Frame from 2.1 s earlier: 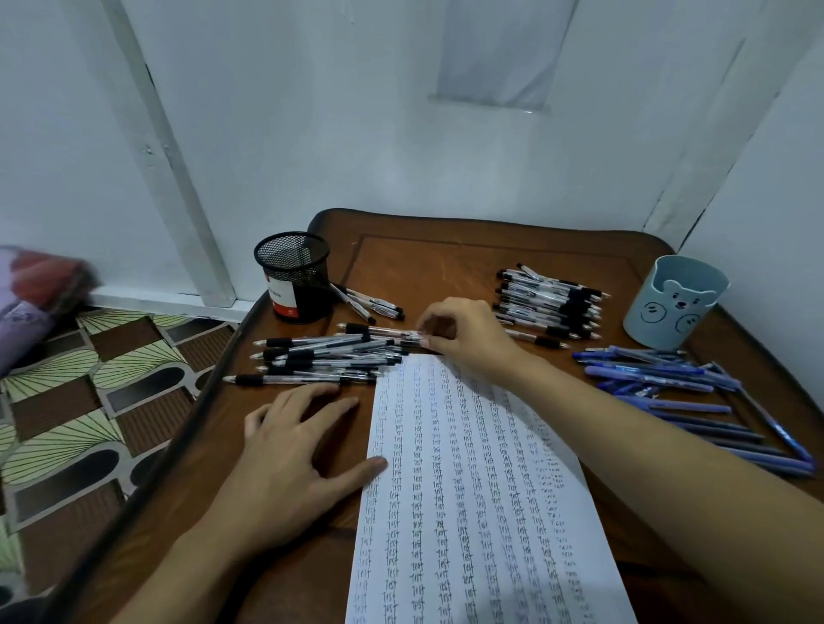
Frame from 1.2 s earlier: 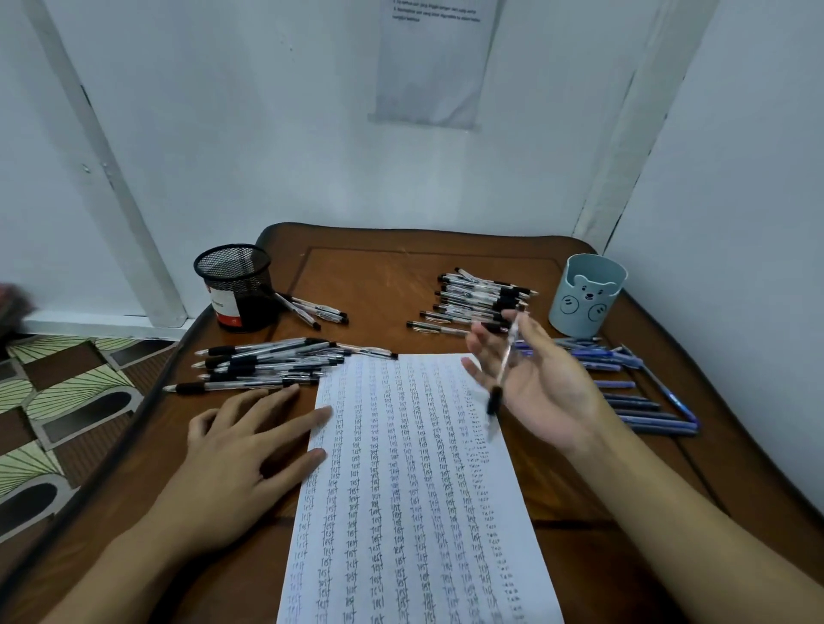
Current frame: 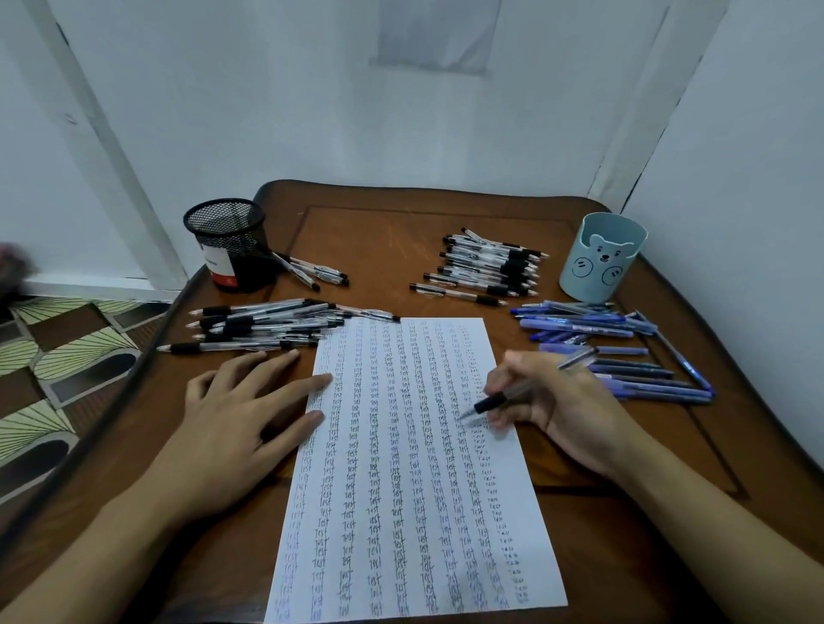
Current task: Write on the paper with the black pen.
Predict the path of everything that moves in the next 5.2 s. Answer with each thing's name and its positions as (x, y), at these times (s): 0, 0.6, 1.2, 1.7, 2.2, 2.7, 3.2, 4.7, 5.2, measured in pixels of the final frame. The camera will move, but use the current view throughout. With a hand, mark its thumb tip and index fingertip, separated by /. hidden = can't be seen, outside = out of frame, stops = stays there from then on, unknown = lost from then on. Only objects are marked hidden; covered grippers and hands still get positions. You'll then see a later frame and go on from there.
clear pen with black grip: (528, 383) (563, 400) (563, 405) (562, 402) (564, 401) (570, 403) (570, 395) hidden hidden
right hand: (503, 360)/(496, 392) (489, 427)/(503, 417) (491, 432)/(510, 426) (492, 430)/(512, 422) (493, 431)/(514, 422) (496, 430)/(519, 423) (494, 422)/(524, 419) (455, 293)/(454, 259) (473, 274)/(454, 253)

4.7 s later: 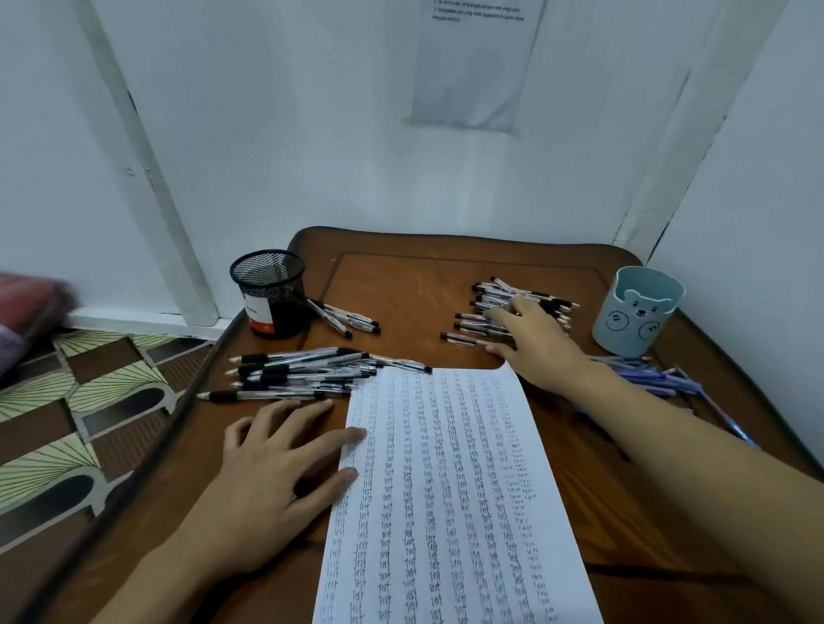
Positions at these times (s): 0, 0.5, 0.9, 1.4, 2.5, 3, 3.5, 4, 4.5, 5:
clear pen with black grip: (386, 362) (386, 362) (386, 362) (386, 352) (501, 408) (513, 362) (576, 441) (598, 462) stops
right hand: (486, 344)/(485, 309) (504, 324)/(485, 303) (499, 328)/(480, 298) (400, 351)/(397, 348) (495, 396)/(486, 364) (530, 394)/(506, 374) (536, 432)/(528, 461) (529, 500)/(546, 493) (530, 499)/(552, 495) (533, 497)/(560, 495)

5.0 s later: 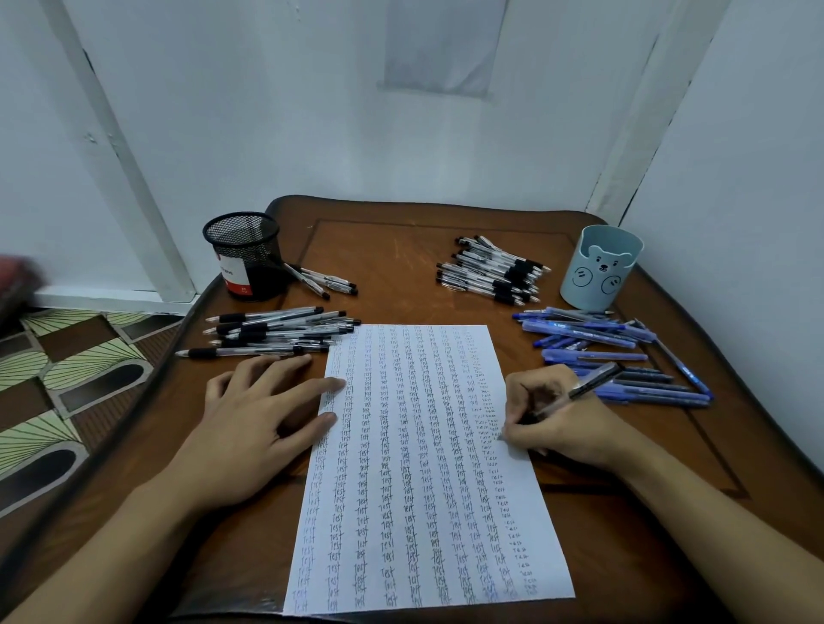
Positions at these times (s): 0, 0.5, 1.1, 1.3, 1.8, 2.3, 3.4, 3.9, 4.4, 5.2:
clear pen with black grip: (560, 401) (562, 399) (564, 396) (562, 396) (546, 378) (499, 246) hidden hidden hidden hidden
clear pen with black grip: hidden hidden hidden hidden hidden hidden (313, 323) (328, 311) (408, 261) (515, 398)
right hand: (500, 432)/(522, 426) (500, 431)/(525, 423) (502, 429)/(530, 423) (499, 431)/(528, 423) (533, 329)/(520, 360) (496, 235)/(490, 263) (367, 314)/(357, 308) (368, 304)/(360, 303) (460, 246)/(452, 249) (528, 334)/(519, 349)

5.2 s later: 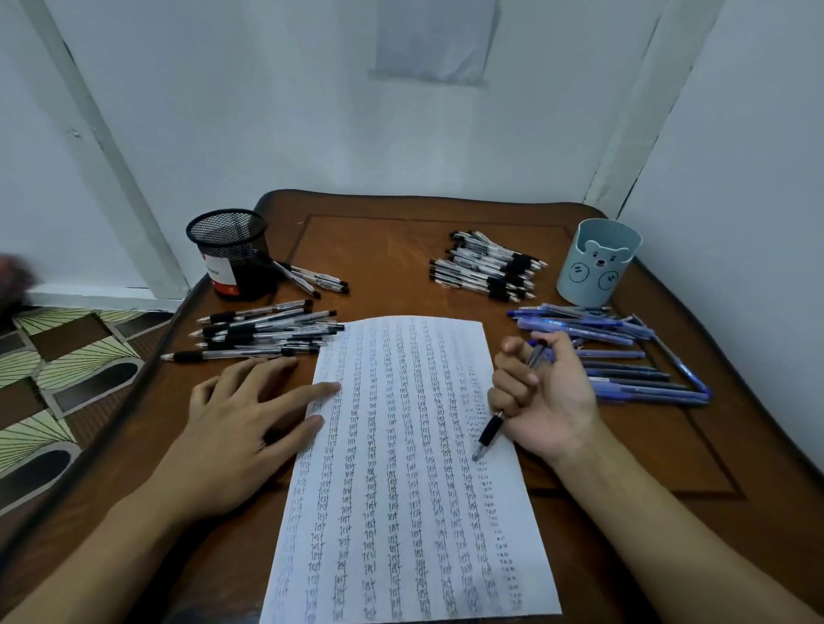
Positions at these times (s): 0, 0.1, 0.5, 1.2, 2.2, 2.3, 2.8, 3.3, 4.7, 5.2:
clear pen with black grip: (509, 401) (509, 406) (481, 373) (554, 411) (555, 408) (553, 408) (557, 408) (561, 410) (544, 332) hidden
right hand: (523, 334)/(512, 350) (519, 341)/(510, 350) (499, 330)/(459, 339) (494, 438)/(500, 427) (493, 434)/(518, 430) (490, 434)/(514, 431) (492, 435)/(520, 429) (494, 434)/(521, 428) (528, 295)/(513, 336) (505, 261)/(500, 251)

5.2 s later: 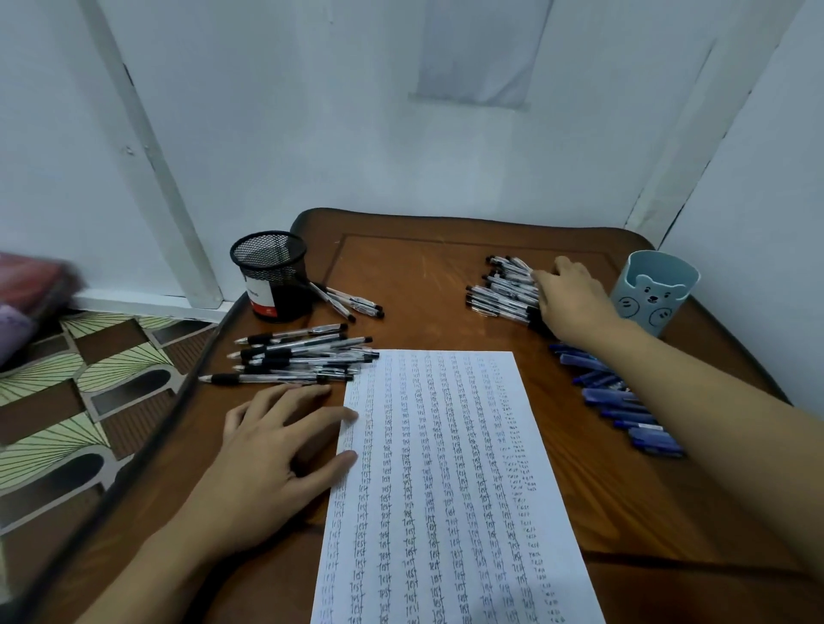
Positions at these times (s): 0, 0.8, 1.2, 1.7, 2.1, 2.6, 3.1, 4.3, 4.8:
clear pen with black grip: hidden (329, 345) (360, 318) (543, 413) (577, 440) (575, 437) (597, 449) (609, 460) (608, 459)
left hand: (351, 455)/(358, 410) (347, 453)/(342, 397) (345, 454)/(342, 398) (349, 452)/(351, 401) (349, 453)/(367, 413) stops
right hand: (546, 290)/(540, 279) (366, 343)/(361, 337) (398, 291)/(389, 289) (561, 333)/(539, 346) (599, 348)/(546, 359) (549, 423)/(561, 436) (523, 477)/(535, 472) (528, 490)/(556, 483) (530, 490)/(559, 484)

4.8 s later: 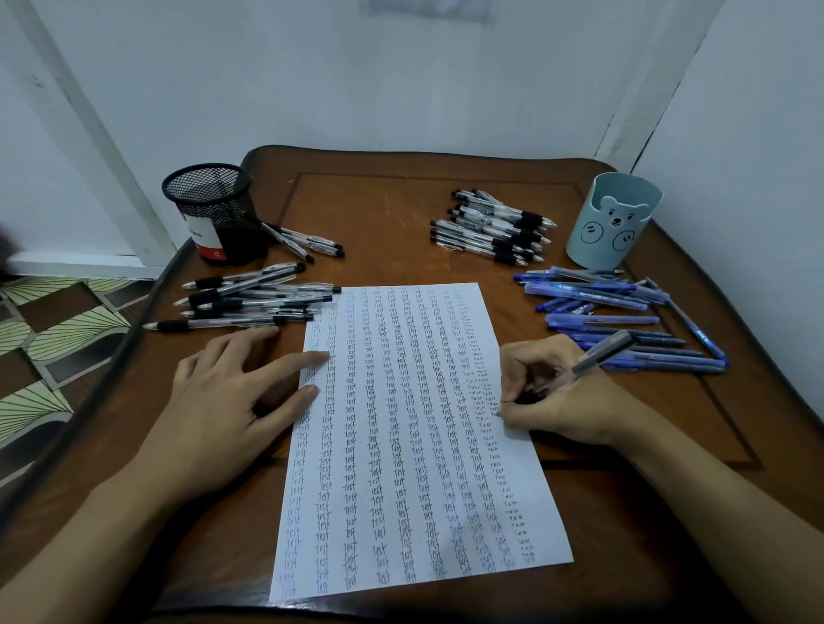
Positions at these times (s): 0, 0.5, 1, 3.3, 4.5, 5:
clear pen with black grip: hidden hidden hidden hidden (287, 294) (345, 240)
white paper with handwriting: (407, 414) (407, 414) (407, 414) (340, 404) (406, 413) (406, 413)
left hand: (307, 388)/(327, 354) (307, 388)/(328, 352) (309, 388)/(327, 353) (322, 408)/(318, 348) (325, 405)/(330, 337) (322, 408)/(330, 342)
right hand: (493, 411)/(519, 401) (499, 408)/(524, 399) (499, 407)/(523, 401) (362, 192)/(349, 234) (329, 294)/(323, 286) (416, 240)/(405, 246)

